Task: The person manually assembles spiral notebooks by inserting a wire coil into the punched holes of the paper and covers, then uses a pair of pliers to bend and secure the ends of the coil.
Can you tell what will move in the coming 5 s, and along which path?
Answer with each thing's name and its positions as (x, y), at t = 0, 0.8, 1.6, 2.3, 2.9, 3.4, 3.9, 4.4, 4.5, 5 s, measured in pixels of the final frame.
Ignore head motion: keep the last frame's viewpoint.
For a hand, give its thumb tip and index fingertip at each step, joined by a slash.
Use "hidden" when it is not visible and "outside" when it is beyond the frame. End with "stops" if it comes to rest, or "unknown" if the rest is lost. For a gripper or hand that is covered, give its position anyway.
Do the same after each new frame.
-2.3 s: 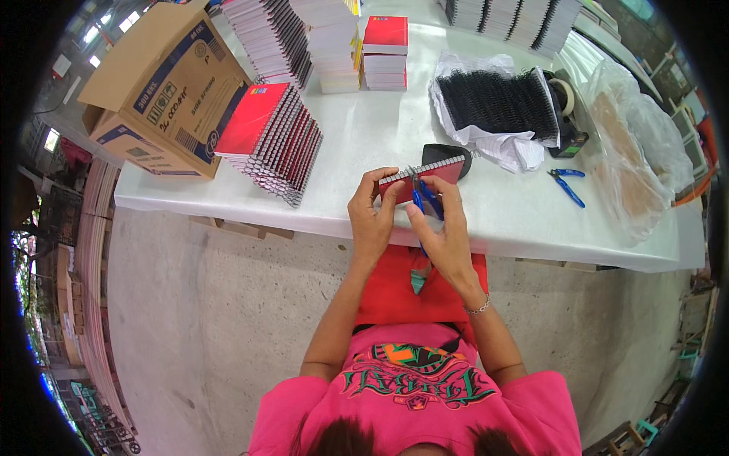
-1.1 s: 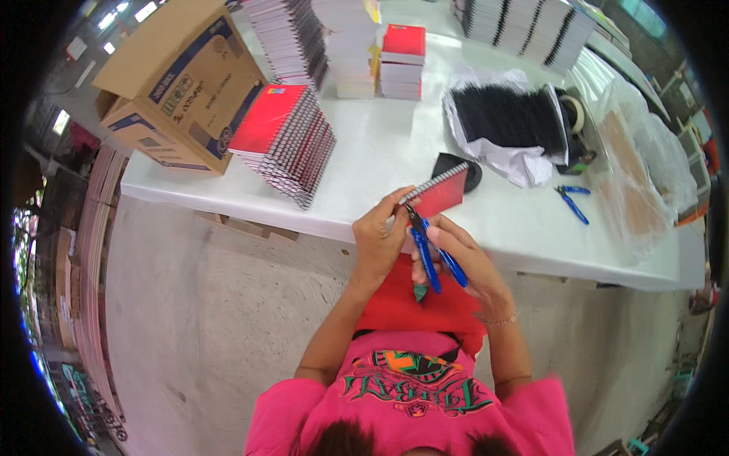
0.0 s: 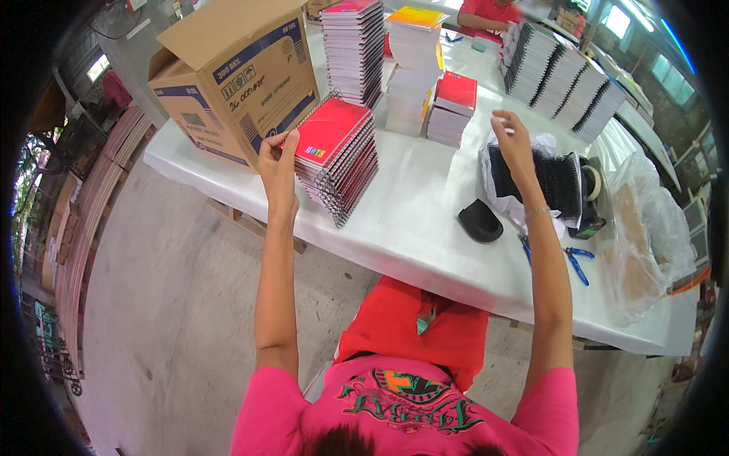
red notebook: (457, 90) (459, 91) (458, 91) (467, 120) (465, 240) stops
black wire coil: hidden hidden hidden hidden hidden hidden (524, 227) (516, 253) stops
left hand: (293, 132)/(289, 134) (278, 125)/(303, 127) (378, 138)/(369, 124) (442, 163)/(451, 126) (440, 240)/(461, 226) (476, 259)/(465, 232) (489, 255)/(467, 227) (484, 254)/(468, 234) (483, 253)/(468, 235) (475, 247)/(466, 228)
right hand: (492, 118)/(494, 115) (466, 93)/(474, 101) (466, 94)/(471, 101) (490, 140)/(490, 129) (575, 211)/(577, 202) (555, 181)/(553, 170) (526, 234)/(521, 219) (506, 255)/(505, 242) (501, 258)/(501, 245) (496, 250)/(502, 243)

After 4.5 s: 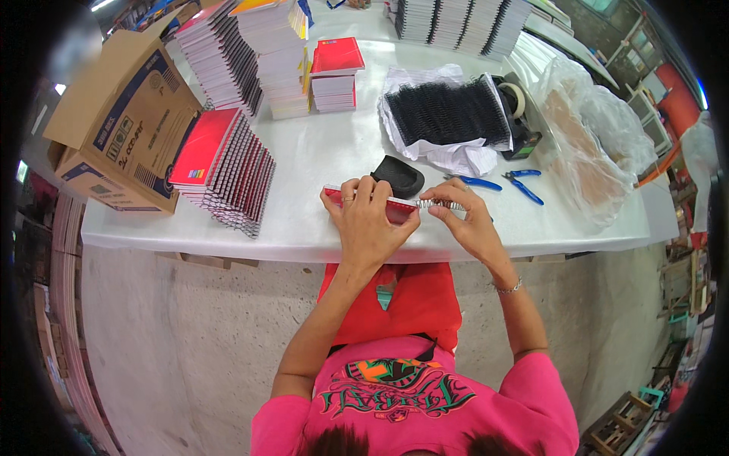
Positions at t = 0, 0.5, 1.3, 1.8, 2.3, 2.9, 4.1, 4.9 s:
red notebook: (386, 209) (382, 206) (351, 214) (368, 218) (373, 216) (373, 214) (388, 215) (382, 203)
black rubber pad: (399, 177) (399, 177) (390, 182) (414, 207) (421, 208) (407, 199) (402, 180) (381, 174)
black wire coil: (445, 205) (443, 201) (413, 234) (434, 245) (431, 241) (418, 234) (413, 214) (387, 193)
left hand: (411, 210)/(387, 197) (400, 207)/(383, 191) (358, 219)/(327, 193) (383, 229)/(348, 193) (388, 227)/(353, 187) (388, 227)/(346, 170) (377, 213)/(365, 171) (364, 201)/(353, 178)
right hand: (430, 210)/(426, 196) (422, 204)/(426, 193) (400, 203)/(401, 185) (419, 212)/(433, 212) (437, 215)/(432, 209) (416, 225)/(424, 213) (404, 184)/(395, 182) (404, 184)/(407, 159)

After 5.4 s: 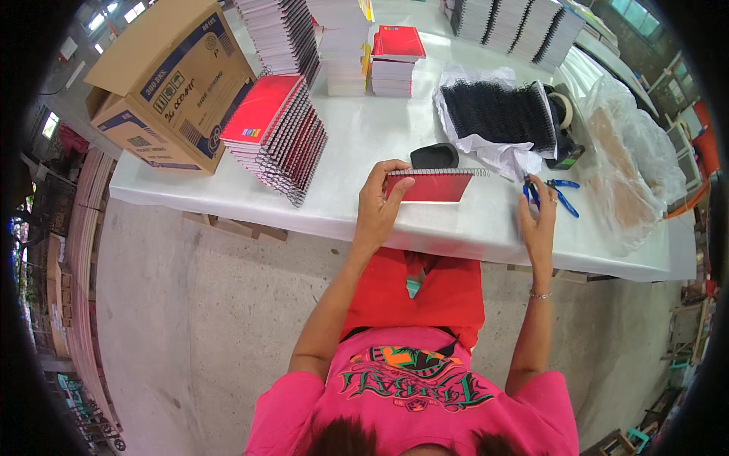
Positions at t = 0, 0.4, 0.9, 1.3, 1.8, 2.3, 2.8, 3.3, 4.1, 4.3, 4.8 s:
red notebook: (428, 186) (432, 186) (434, 184) (435, 185) (439, 190) (283, 67) (267, 103) (268, 115) (256, 110) stops
red notebook: (399, 42) (399, 42) (399, 42) (399, 42) (399, 42) (399, 42) (399, 42) (399, 42) (406, 42) (415, 53) (412, 193)
blue-handled pliers: (531, 193) (427, 210) (409, 213) (408, 217) (431, 230) (500, 181) (507, 187) stops
black wire coil: (437, 172) (442, 172) (437, 170) (437, 172) (440, 178) (265, 38) (273, 102) (273, 110) (283, 104) stops
left hand: (410, 180)/(403, 169) (404, 187)/(407, 171) (393, 195)/(407, 175) (401, 194)/(408, 175) (399, 199)/(412, 178) (231, 71)/(226, 46) (298, 60)/(322, 66) (309, 67)/(316, 58) (313, 106)/(279, 58) (366, 113)/(347, 41) (400, 196)/(421, 177)
right hand: (520, 198)/(529, 177) (419, 225)/(427, 192) (404, 228)/(415, 198) (405, 230)/(413, 201) (430, 208)/(414, 211) (500, 186)/(503, 168) (498, 141)/(495, 138) (442, 102)/(439, 99) (413, 45)/(417, 53) (434, 69)/(436, 60) (484, 116)/(482, 108)

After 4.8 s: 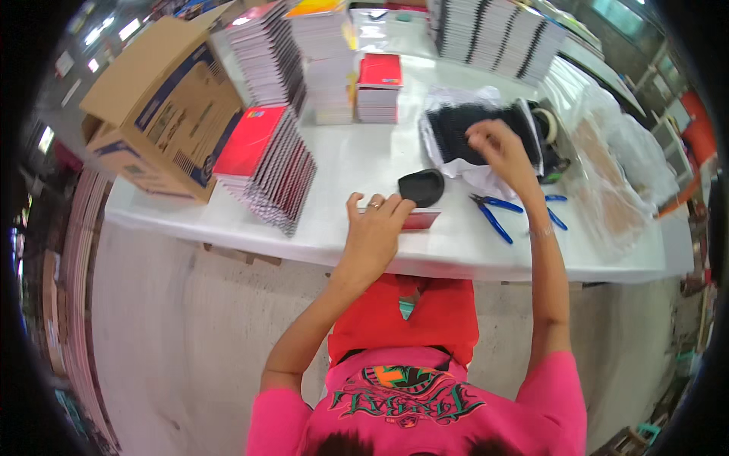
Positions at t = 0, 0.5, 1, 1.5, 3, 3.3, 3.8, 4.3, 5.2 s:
red notebook: (404, 220) (418, 226) (415, 228) (419, 223) (416, 212) (397, 219) (391, 225) (398, 225) (406, 227)
black rubber pad: (420, 187) (420, 187) (420, 187) (420, 187) (420, 187) (420, 187) (437, 225) (442, 212) (444, 222)
black wire coil: hidden hidden hidden (502, 114) (487, 215) (464, 240) (448, 258) (435, 249) (452, 251)
left hand: (394, 222)/(413, 204) (402, 229)/(422, 215) (420, 234)/(418, 217) (445, 229)/(417, 215) (407, 212)/(388, 185) (396, 222)/(370, 199) (404, 235)/(369, 197) (408, 239)/(378, 194) (414, 238)/(383, 181)
right hand: (473, 140)/(471, 133) (487, 126)/(493, 118) (513, 124)/(519, 114) (504, 118)/(501, 111) (453, 210)/(454, 206) (443, 213)/(439, 201) (462, 237)/(468, 235) (439, 226)/(454, 217) (459, 235)/(462, 231)

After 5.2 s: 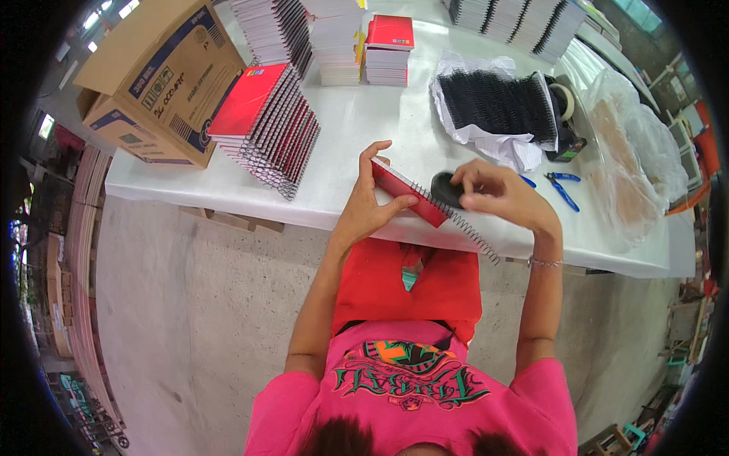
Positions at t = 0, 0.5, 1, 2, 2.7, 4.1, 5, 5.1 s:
red notebook: (409, 193) (413, 190) (416, 191) (419, 181) (422, 185) (251, 94) (245, 97) (245, 97)
red notebook: (390, 32) (390, 32) (390, 32) (390, 32) (390, 32) (390, 32) (408, 29) (415, 31)
blue-handled pliers: (527, 182) (527, 182) (527, 182) (503, 183) (399, 213) (515, 180) stops
black rubber pad: (450, 189) (442, 176) (439, 175) (439, 161) stops
black wire coil: (458, 221) (444, 203) (433, 196) (429, 171) (430, 173) (224, 82) (217, 89) (217, 89)
left hand: (417, 205)/(386, 144) (412, 199)/(391, 147) (410, 194)/(396, 149) (393, 173)/(387, 163) (385, 188)/(393, 171) (209, 104)/(208, 106) (217, 135)/(198, 129) (256, 145)/(238, 132)
right hand: (466, 204)/(469, 200) (447, 188)/(450, 184) (437, 180)/(443, 171) (501, 195)/(514, 169) (397, 231)/(415, 192) (512, 152)/(510, 146) (418, 37)/(426, 42) (426, 43)/(432, 46)

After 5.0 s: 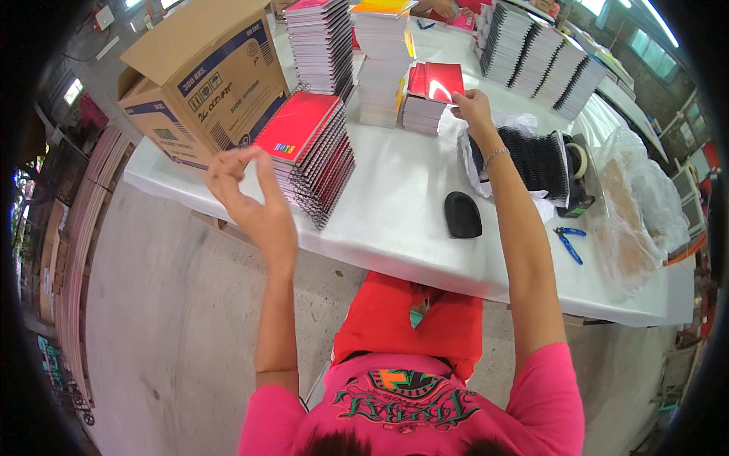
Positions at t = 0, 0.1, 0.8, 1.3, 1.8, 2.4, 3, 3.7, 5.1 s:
red notebook: (444, 82) (452, 86) (398, 225) (398, 230) (401, 227) (401, 224) (400, 222) (404, 226) (421, 236)
black wire coil: hidden hidden hidden (543, 145) (476, 233) (459, 230) (478, 214) (464, 256) (456, 250)
left hand: (266, 157)/(248, 147) (306, 175)/(290, 159) (388, 220)/(397, 210) (435, 239)/(407, 221) (431, 230)/(405, 221) (428, 232)/(405, 214) (413, 219)/(391, 188) (407, 232)/(381, 202) (425, 238)/(397, 183)
right hand: (450, 89)/(456, 94) (457, 96)/(462, 99) (517, 160)/(526, 151) (540, 147)/(539, 134) (463, 231)/(454, 211) (447, 231)/(443, 226) (438, 222)/(441, 213) (473, 235)/(469, 220) (473, 224)/(478, 222)

